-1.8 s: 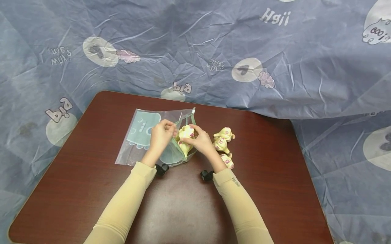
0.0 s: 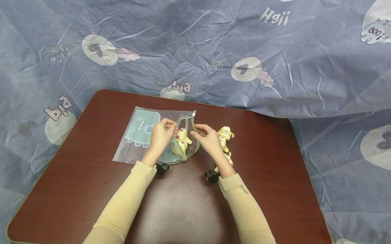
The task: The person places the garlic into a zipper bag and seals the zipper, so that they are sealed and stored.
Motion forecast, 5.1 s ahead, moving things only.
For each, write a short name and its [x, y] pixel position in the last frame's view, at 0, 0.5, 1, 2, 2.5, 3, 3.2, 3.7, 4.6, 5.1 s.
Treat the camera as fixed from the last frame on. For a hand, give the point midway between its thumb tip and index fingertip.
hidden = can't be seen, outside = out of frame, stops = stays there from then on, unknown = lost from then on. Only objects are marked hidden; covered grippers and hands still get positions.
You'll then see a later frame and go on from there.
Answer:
garlic bulb: [227, 160] [227, 160] [227, 160] [224, 160] [224, 161] [223, 160] [223, 160] [224, 157] [209, 138] [195, 131]
right hand: [197, 129] [225, 133] [235, 143] [233, 155] [229, 159] [229, 160] [229, 160] [231, 156] [215, 136] [200, 130]

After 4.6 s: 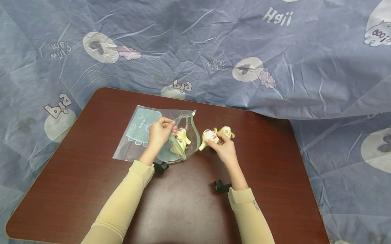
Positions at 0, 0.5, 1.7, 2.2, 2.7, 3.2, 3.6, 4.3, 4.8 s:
garlic bulb: [210, 138] [196, 131] [180, 134] [179, 134] [186, 140] stops
right hand: [215, 136] [201, 130] [184, 132] [186, 133] [194, 133] [211, 133] [224, 131] [228, 139] [226, 141]

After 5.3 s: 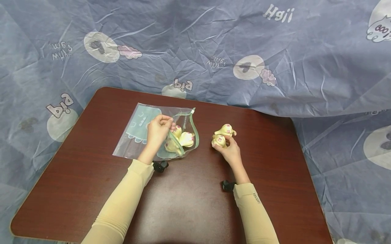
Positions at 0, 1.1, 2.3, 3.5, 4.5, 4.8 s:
garlic bulb: [219, 141] [217, 137] [193, 129] [181, 129] stops
right hand: [223, 141] [222, 137] [198, 128] [184, 128] [191, 129] [197, 129]

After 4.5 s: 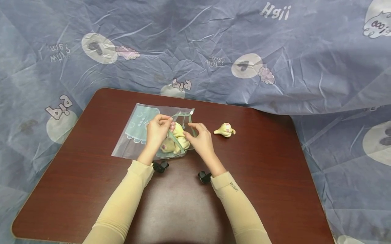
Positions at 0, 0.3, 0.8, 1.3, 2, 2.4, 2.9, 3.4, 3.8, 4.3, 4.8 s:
right hand: [190, 128] [196, 129] [210, 128] [222, 125] [233, 126] [233, 128] [231, 128] [229, 128] [229, 129] stops

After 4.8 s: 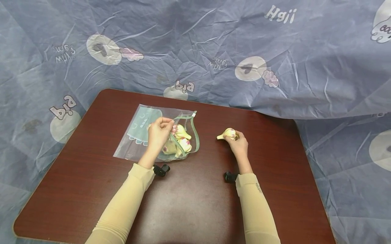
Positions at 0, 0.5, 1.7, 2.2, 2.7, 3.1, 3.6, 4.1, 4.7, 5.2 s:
garlic bulb: [229, 134] [228, 132] [211, 131] [198, 134] [189, 136] [184, 137] [181, 137] stops
right hand: [234, 133] [233, 132] [215, 131] [202, 133] [193, 135] [189, 137] [184, 137] [187, 134] [204, 132] [204, 138]

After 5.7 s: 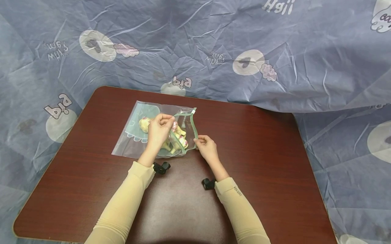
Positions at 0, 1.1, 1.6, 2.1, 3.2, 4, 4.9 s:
clear zipper bag with green print: [156, 130] [157, 131] [158, 132] [162, 134] [167, 138] [168, 146] [168, 151]
garlic bulb: [145, 125] [147, 125] [149, 126] [152, 128] [155, 129] [155, 138] [153, 144]
left hand: [178, 118] [182, 117] [191, 123] [197, 131] [203, 145] [208, 117] [207, 119]
right hand: [200, 138] [195, 134] [193, 131] [197, 136] [204, 144] [206, 148] [208, 151]

